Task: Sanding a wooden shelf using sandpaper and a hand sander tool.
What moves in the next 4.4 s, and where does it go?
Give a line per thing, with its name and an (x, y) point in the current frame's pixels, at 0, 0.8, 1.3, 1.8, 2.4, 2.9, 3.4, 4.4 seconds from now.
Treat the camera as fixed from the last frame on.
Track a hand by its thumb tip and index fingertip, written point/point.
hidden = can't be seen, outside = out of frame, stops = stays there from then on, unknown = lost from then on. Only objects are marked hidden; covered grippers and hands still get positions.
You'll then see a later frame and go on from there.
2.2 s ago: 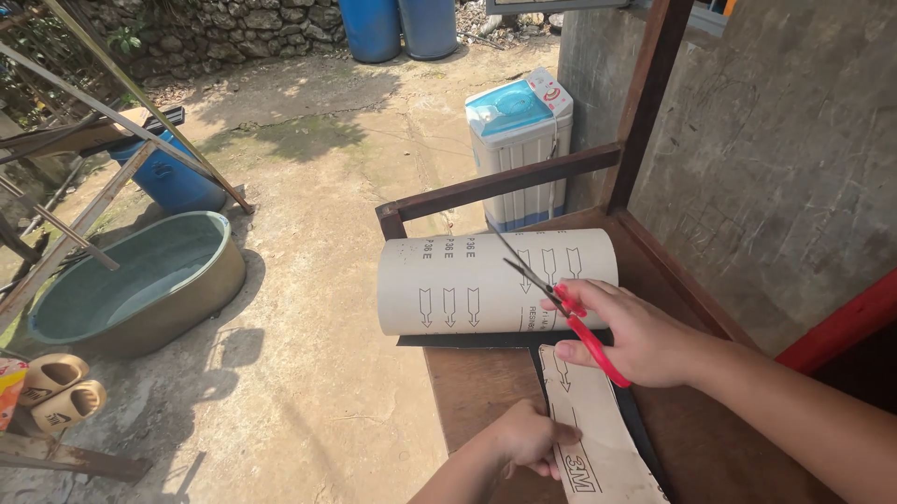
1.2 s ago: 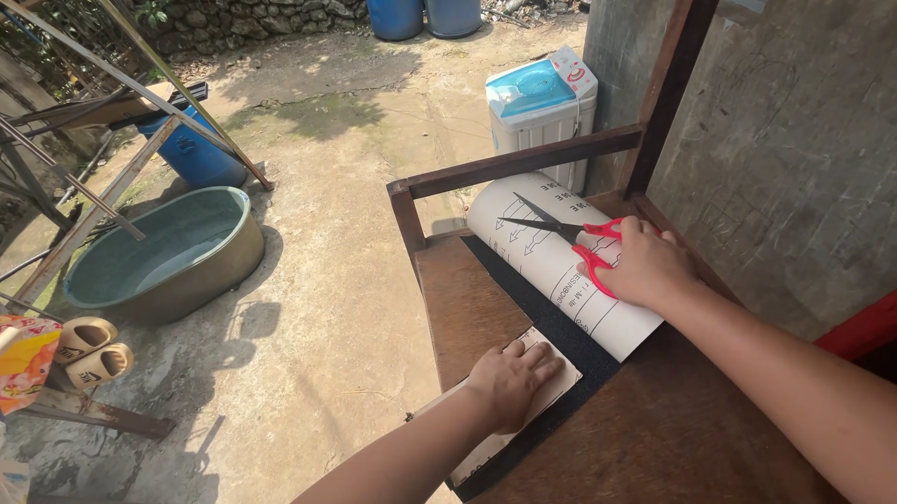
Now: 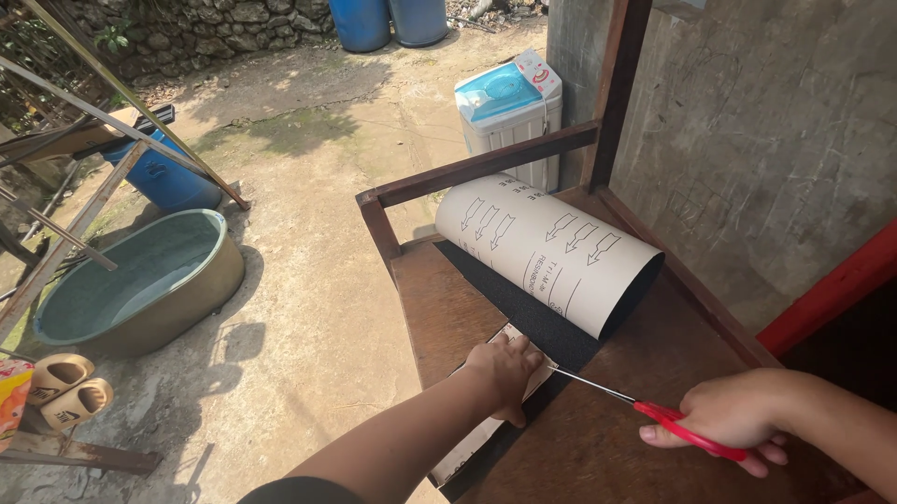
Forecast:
red-handled scissors: (642, 406) (644, 415) (639, 413) (650, 383) (634, 387) (630, 384) (627, 386) (605, 380)
worn sandpaper strip: (481, 409) (488, 406) (481, 379) (466, 361) (469, 376) (471, 385) stops
left hand: (520, 429)/(537, 355) (506, 424)/(537, 351) (525, 427)/(536, 350) (520, 389)/(534, 350) stops
right hand: (650, 431)/(727, 451) (658, 458)/(728, 439) (650, 455)/(723, 439) (649, 389)/(715, 440) (640, 368)/(700, 437) (640, 368)/(697, 438) (631, 381)/(695, 425) (610, 373)/(659, 423)

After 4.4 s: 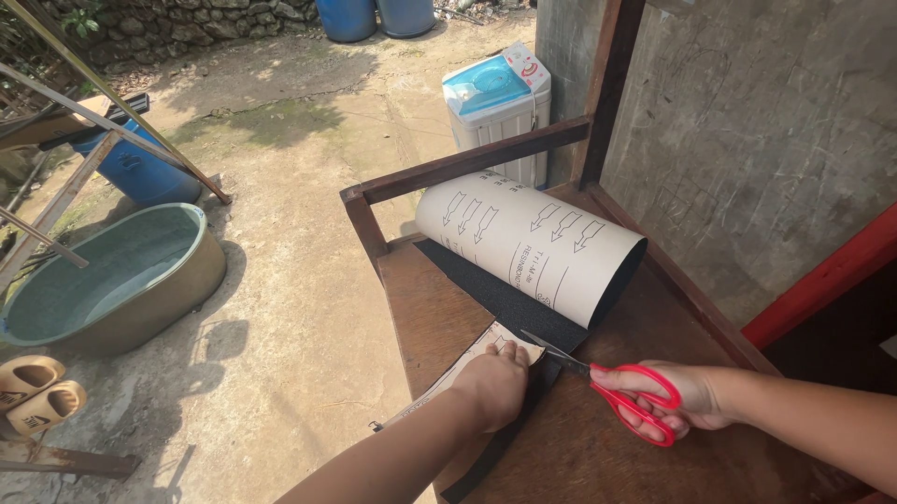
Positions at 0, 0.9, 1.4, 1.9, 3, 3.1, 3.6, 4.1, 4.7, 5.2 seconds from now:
red-handled scissors: (593, 375) (597, 373) (559, 349) (559, 349) (557, 344) (548, 341) (555, 350) (590, 342) (676, 355) (676, 355)
worn sandpaper strip: (455, 381) (455, 383) (462, 372) (452, 375) (449, 370) (450, 368) (418, 392) (333, 440) outside outside
left hand: (507, 380)/(520, 345) (510, 375)/(517, 346) (505, 374)/(516, 339) (505, 376)/(516, 339) (500, 373)/(515, 338) (502, 374)/(518, 341) (445, 384)/(461, 329) (262, 443)/(270, 410) outside/(138, 497) outside
right hand: (598, 368)/(647, 418) (602, 358)/(655, 409) (561, 347)/(606, 389) (557, 357)/(604, 386) (550, 357)/(597, 373) (544, 356)/(587, 378) (550, 381)/(601, 373) (628, 378)/(630, 334) outside/(287, 401) outside

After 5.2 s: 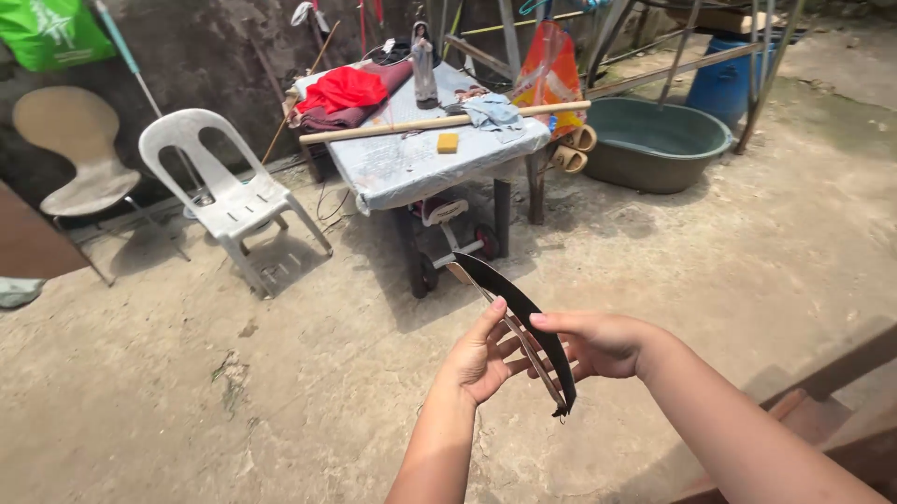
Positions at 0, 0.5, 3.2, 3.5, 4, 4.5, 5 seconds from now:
worn sandpaper strip: (510, 330) outside hidden hidden hidden hidden hidden
new black sandpaper strip: (531, 319) (326, 501) outside outside outside outside outside
left hand: (496, 305)/(518, 312) outside outside outside outside outside outside
right hand: (537, 325)/(522, 339) (338, 472)/outside outside outside outside outside outside

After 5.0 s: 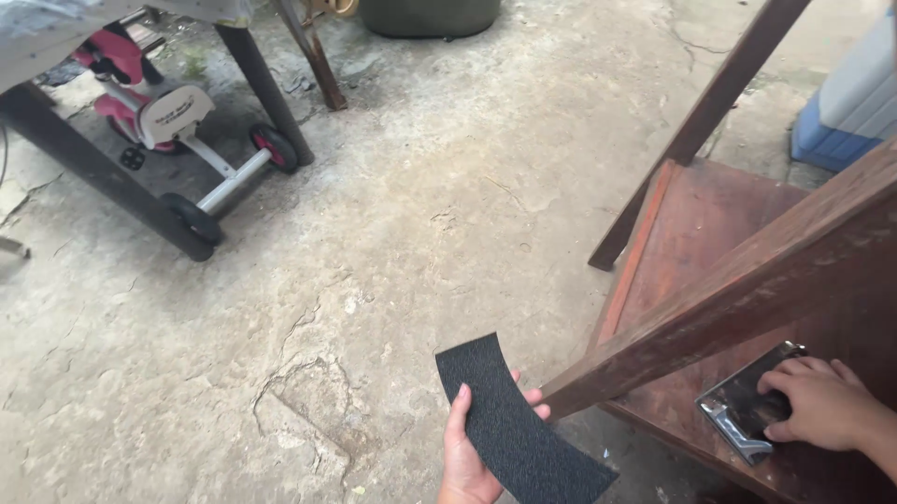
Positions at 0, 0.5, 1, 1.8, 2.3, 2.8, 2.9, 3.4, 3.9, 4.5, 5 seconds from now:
new black sandpaper strip: (510, 427) (504, 429) (586, 482) (643, 435) (619, 442) (628, 447) (622, 448) (672, 491) (846, 437) (792, 450) (788, 455)
black hand sander: (757, 400) (705, 410) (754, 477) outside (867, 466) (795, 490) stops
left hand: (456, 382)/(510, 373) (483, 411)/(532, 380) (583, 489)/(609, 446) (605, 369)/(671, 377) (569, 390)/(636, 383) (591, 389)/(650, 388) (584, 389)/(645, 388) (639, 430)/(720, 444) (679, 437)/(686, 421) (740, 494)/(748, 482) (750, 500)/(746, 492)
right hand: (761, 419)/(756, 379) (683, 353)/(720, 384) (645, 373)/(685, 392) (758, 373)/(760, 383) (777, 359)/(756, 342) (755, 434)/(790, 393) (775, 449)/(806, 422) (747, 432)/(728, 413) (865, 489)/(878, 478) outside outside

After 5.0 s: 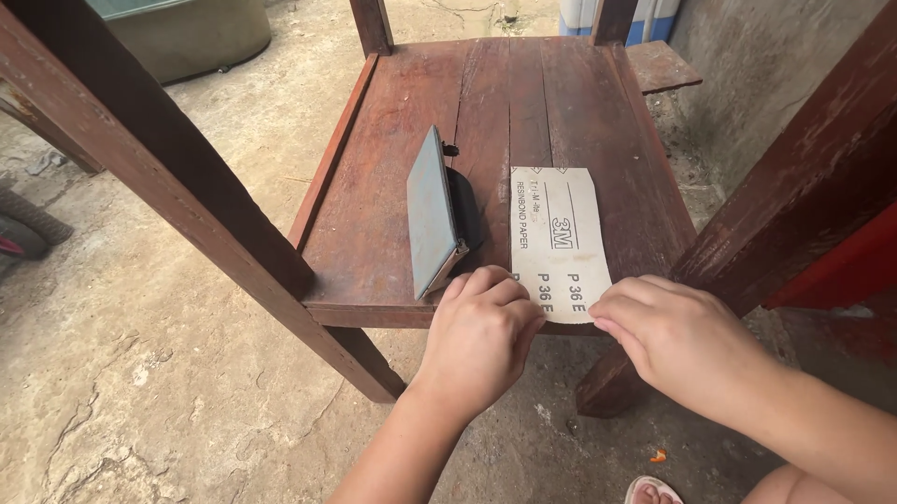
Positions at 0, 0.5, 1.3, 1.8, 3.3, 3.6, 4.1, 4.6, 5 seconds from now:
new black sandpaper strip: (558, 245) (556, 226) (545, 209) (548, 206) (543, 246) (536, 267) (568, 242) (538, 102) (530, 202)
left hand: (540, 321)/(534, 315) (531, 305)/(527, 307) (547, 282)/(540, 279) (545, 274)/(527, 257) (542, 212)/(506, 231) (505, 201)/(493, 207) (532, 170)/(566, 160) (544, 111)/(536, 91) (542, 287)/(529, 268)
right hand: (602, 325)/(602, 312) (594, 307)/(595, 298) (581, 281)/(586, 276) (588, 259)/(584, 264) (560, 314)/(569, 311) (541, 371)/(552, 353) (661, 211)/(604, 178) (580, 146)/(585, 122) (571, 274)/(570, 243)

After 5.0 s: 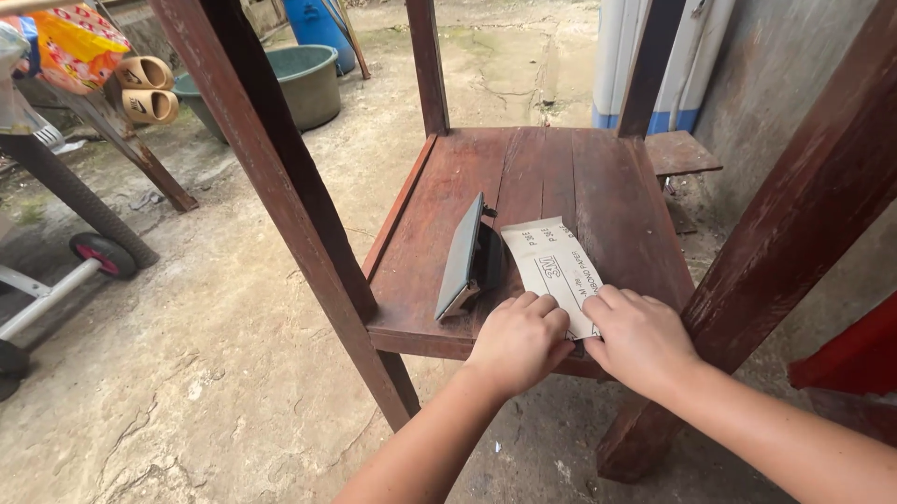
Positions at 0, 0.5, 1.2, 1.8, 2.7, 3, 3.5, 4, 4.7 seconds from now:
new black sandpaper strip: (556, 274) (550, 279) (549, 278) (549, 277) (552, 274) (553, 271) (552, 277) (547, 274) (515, 265)
left hand: (565, 350)/(554, 332) (536, 350)/(539, 342) (547, 337)/(538, 336) (547, 339)/(537, 330) (553, 336)/(533, 325) (528, 334)/(516, 330) (529, 335)/(525, 338) (528, 333)/(524, 337) (437, 276)/(442, 242)
right hand: (592, 341)/(592, 313) (593, 350)/(596, 335) (595, 337)/(592, 335) (591, 338)/(594, 335) (589, 342)/(596, 325) (579, 330)/(580, 325) (579, 336)/(587, 320) (577, 335)/(583, 326) (588, 260)/(596, 245)

